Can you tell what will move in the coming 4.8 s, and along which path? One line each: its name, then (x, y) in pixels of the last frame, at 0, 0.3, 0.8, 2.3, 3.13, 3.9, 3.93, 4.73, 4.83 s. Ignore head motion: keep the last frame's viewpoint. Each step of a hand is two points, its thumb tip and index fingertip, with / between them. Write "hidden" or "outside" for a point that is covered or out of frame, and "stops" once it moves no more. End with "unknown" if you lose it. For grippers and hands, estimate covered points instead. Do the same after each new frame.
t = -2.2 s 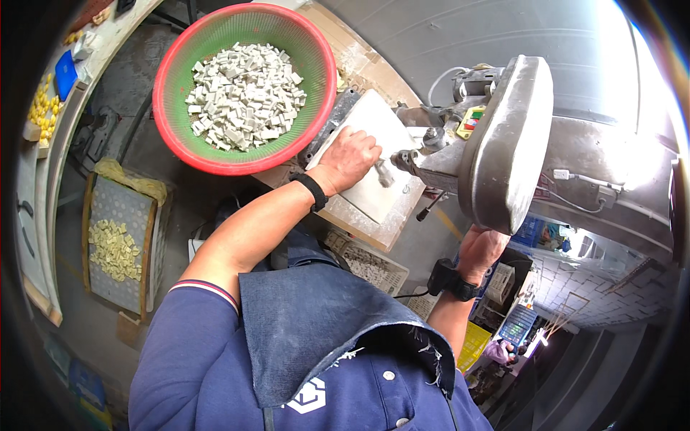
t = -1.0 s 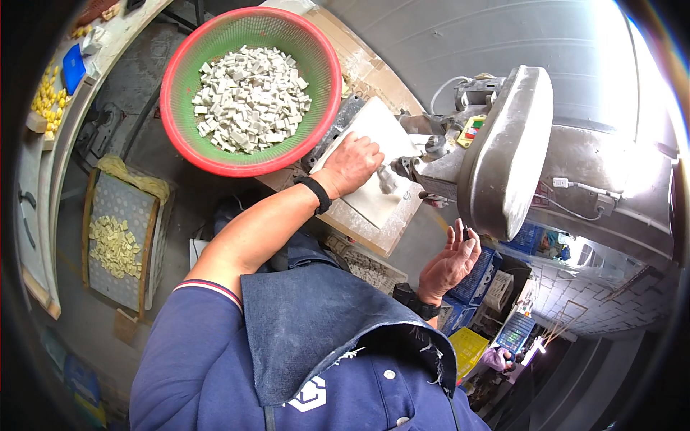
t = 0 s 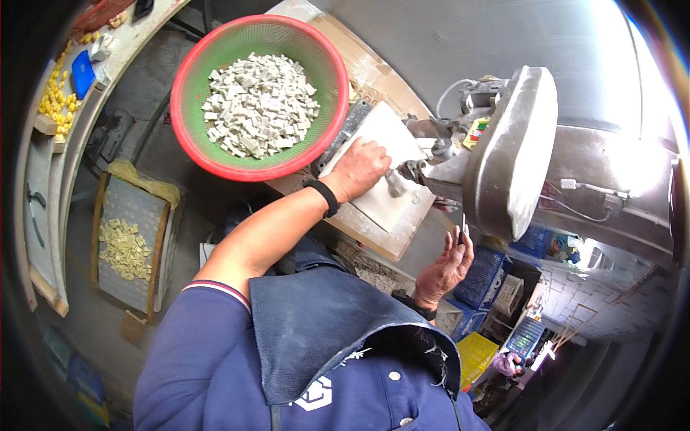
drill press feed handle with black knobs: (457, 211) (444, 207) (440, 230) stops
small bunch of white rectangular pieces: hidden hidden hidden (411, 246) (377, 236) (379, 232) (379, 232) (376, 217) (374, 213)
left hand: (383, 166)/(383, 167) (385, 165)/(385, 166) (322, 121)/(323, 111) (304, 219)/(307, 214) (362, 241)/(379, 228) (370, 231)/(377, 221) (370, 231)/(379, 220) (370, 216)/(385, 193) (369, 213)/(379, 196)
right hand: (465, 250)/(466, 235) (503, 232)/(500, 216) (492, 226)/(491, 215) (409, 246)/(411, 240) (377, 243)/(373, 231) (376, 246)/(384, 236) (376, 246)/(384, 236) (371, 224)/(374, 211) (375, 221)/(378, 212)

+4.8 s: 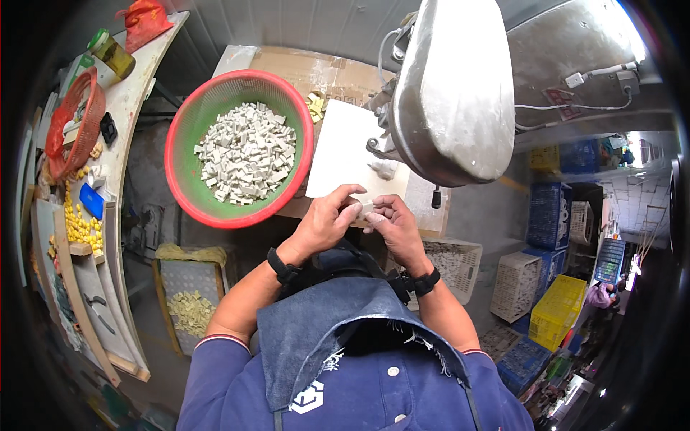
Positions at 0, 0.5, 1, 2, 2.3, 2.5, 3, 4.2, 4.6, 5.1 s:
drill press feed handle with black knobs: (437, 196) (437, 196) (437, 196) (443, 184) (445, 182) (444, 182) (432, 179) stops
small bunch of white rectangular pieces: (365, 208) (367, 195) (358, 177) hidden hidden hidden hidden hidden hidden hidden
left hand: (357, 210)/(362, 190) (355, 202)/(359, 185) (351, 182)/(351, 172) (360, 157)/(366, 153) stops
right hand: (371, 214)/(372, 204) (368, 204)/(369, 191) (393, 228)/(392, 219) (519, 156)/(516, 134) (525, 150)/(514, 126) (519, 149)/(514, 124) (510, 151)/(506, 131) (503, 152)/(508, 134) stops

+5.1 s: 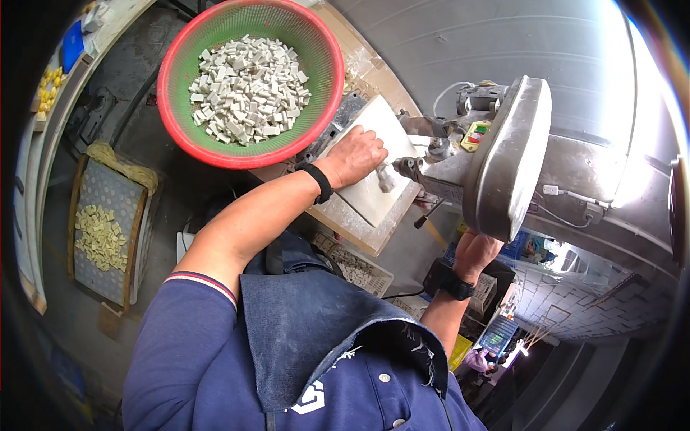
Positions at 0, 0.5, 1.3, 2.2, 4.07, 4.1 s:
right hand: (489, 217)/(499, 206) (481, 216)/(496, 207) (480, 220)/(489, 211) (490, 229)/(487, 218) (452, 241)/(454, 227) (451, 241)/(453, 227)

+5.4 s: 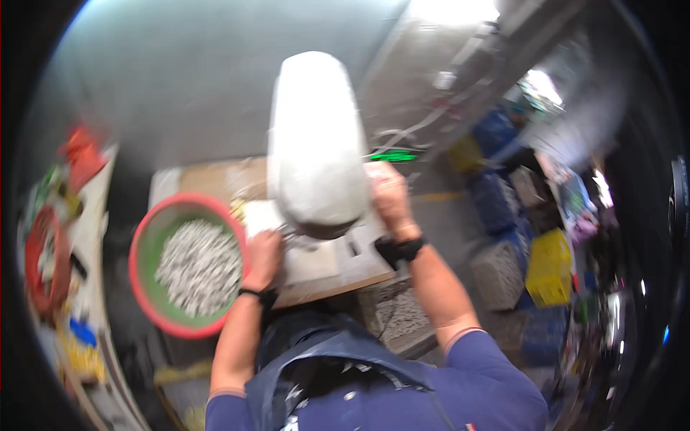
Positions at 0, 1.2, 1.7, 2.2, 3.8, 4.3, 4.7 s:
drill press feed handle with black knobs: (354, 244) (346, 229) stops
left hand: (280, 243)/(278, 244) (168, 301)/(187, 283) (188, 339)/(199, 312) (218, 412)/(210, 389) (234, 323)/(235, 325) (290, 257)/(290, 259) (324, 262)/(322, 263)
right hand: (373, 175)/(362, 173) (377, 304)/(375, 304) (302, 343)/(271, 325) (285, 347)/(268, 337) (380, 355)/(374, 360) (379, 368)/(377, 362) (412, 359)/(406, 356)

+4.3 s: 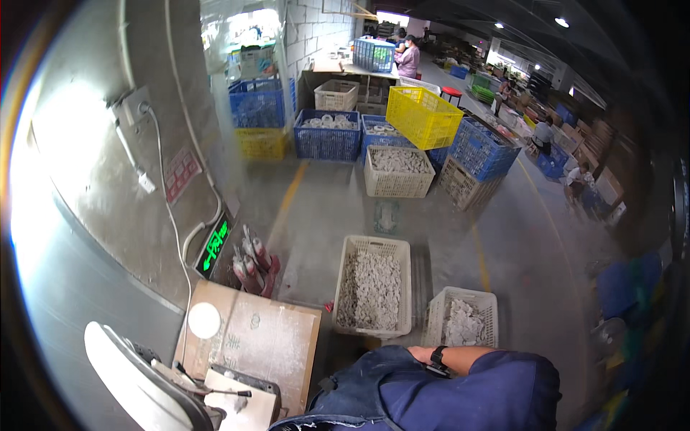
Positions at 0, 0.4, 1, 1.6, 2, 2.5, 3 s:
left hand: (262, 398)/(265, 397) (275, 376)/(277, 377) (294, 349)/(295, 351) (294, 346)/(296, 349) (318, 336)/(317, 340) (324, 333)/(322, 338) (322, 324)/(323, 330)
right hand: (404, 370)/(399, 367) (410, 342)/(407, 341) (435, 350)/(435, 356) (440, 348)/(438, 353) (448, 336)/(446, 341) (452, 349)/(449, 352) (441, 343)/(439, 349)

